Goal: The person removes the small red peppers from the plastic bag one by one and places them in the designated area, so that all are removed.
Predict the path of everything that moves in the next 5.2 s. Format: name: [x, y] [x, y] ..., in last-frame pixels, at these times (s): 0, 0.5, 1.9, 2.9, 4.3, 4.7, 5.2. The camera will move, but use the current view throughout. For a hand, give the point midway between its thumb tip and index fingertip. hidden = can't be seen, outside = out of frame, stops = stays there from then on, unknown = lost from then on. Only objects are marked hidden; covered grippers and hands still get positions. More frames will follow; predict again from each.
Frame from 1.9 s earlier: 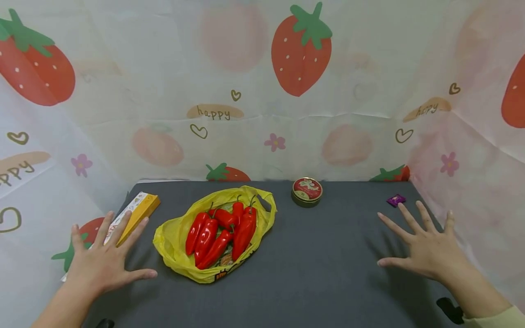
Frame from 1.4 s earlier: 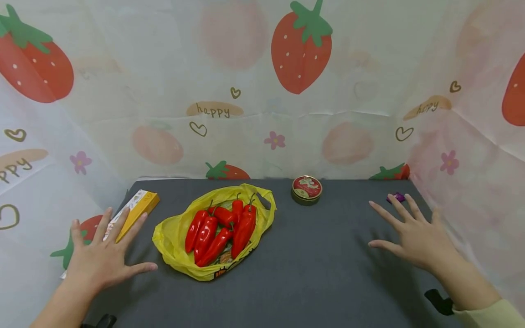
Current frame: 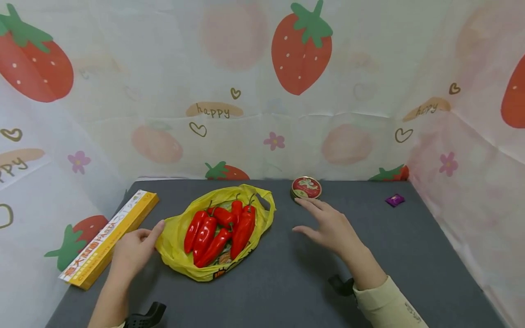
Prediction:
small red pepper: [243, 231] [243, 231] [239, 235] [281, 223] [376, 237] [396, 247] [398, 250]
right hand: [290, 212] [266, 210] [239, 212] [280, 199] [365, 213] [381, 222] [383, 223]

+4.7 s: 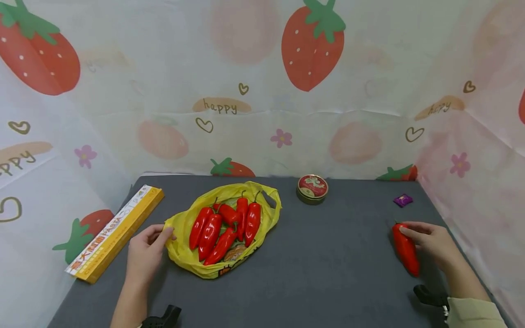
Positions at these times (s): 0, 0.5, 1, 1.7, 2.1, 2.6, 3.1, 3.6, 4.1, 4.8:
right hand: [388, 222] [391, 224] [391, 212] [352, 202] [323, 203] [294, 202] [265, 203] [239, 208] [228, 212] [238, 206]

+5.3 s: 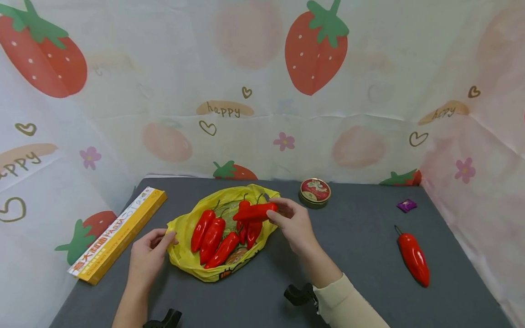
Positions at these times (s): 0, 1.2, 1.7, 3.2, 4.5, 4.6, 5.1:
small red pepper: [256, 213] [355, 232] [384, 243] [401, 260] stops
right hand: [266, 202] [345, 208] [369, 218] [366, 224] [273, 206] [267, 205] [250, 205]

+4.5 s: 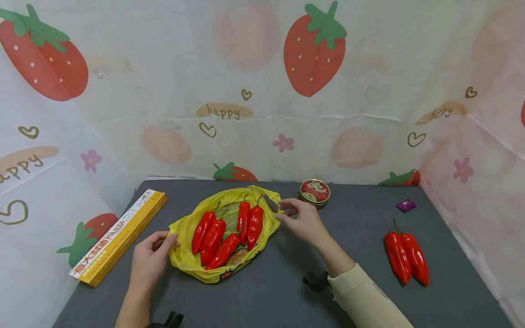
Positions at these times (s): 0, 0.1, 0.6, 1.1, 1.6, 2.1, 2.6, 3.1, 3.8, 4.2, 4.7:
small red pepper: [255, 226] [255, 226] [255, 226] [254, 228] [250, 229] [255, 227] [290, 223] [330, 231] [374, 248] [381, 254] [385, 259]
right hand: [273, 207] [267, 206] [250, 206] [247, 211] [245, 209] [250, 202] [282, 198] [320, 205] [360, 221] [362, 227] [365, 232]

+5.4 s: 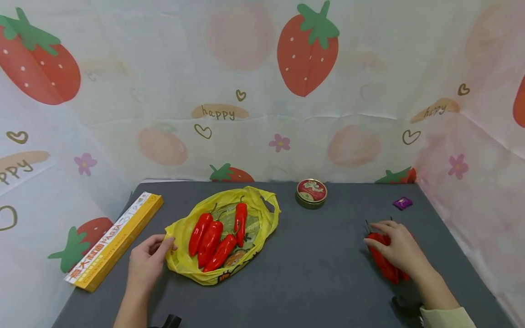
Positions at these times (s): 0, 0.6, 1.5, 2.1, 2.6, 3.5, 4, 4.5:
small red pepper: [240, 222] [240, 222] [240, 222] [240, 222] [240, 225] [244, 215] [247, 210] [267, 211]
right hand: [356, 228] [325, 213] [269, 206] [242, 202] [234, 202] [235, 195] [242, 190] [260, 189]

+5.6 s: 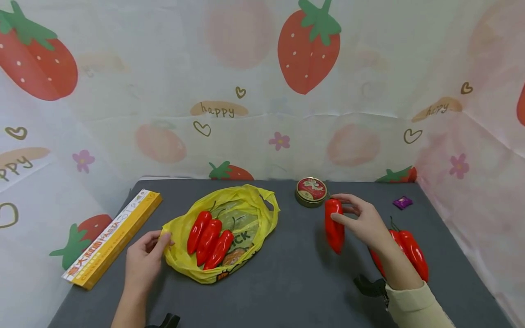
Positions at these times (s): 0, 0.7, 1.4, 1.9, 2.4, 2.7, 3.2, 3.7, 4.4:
small red pepper: [335, 226] [361, 245] [367, 254] stops
right hand: [324, 202] [349, 221] [354, 230] [343, 220] [318, 211] [296, 210] [266, 206] [239, 209] [226, 231]

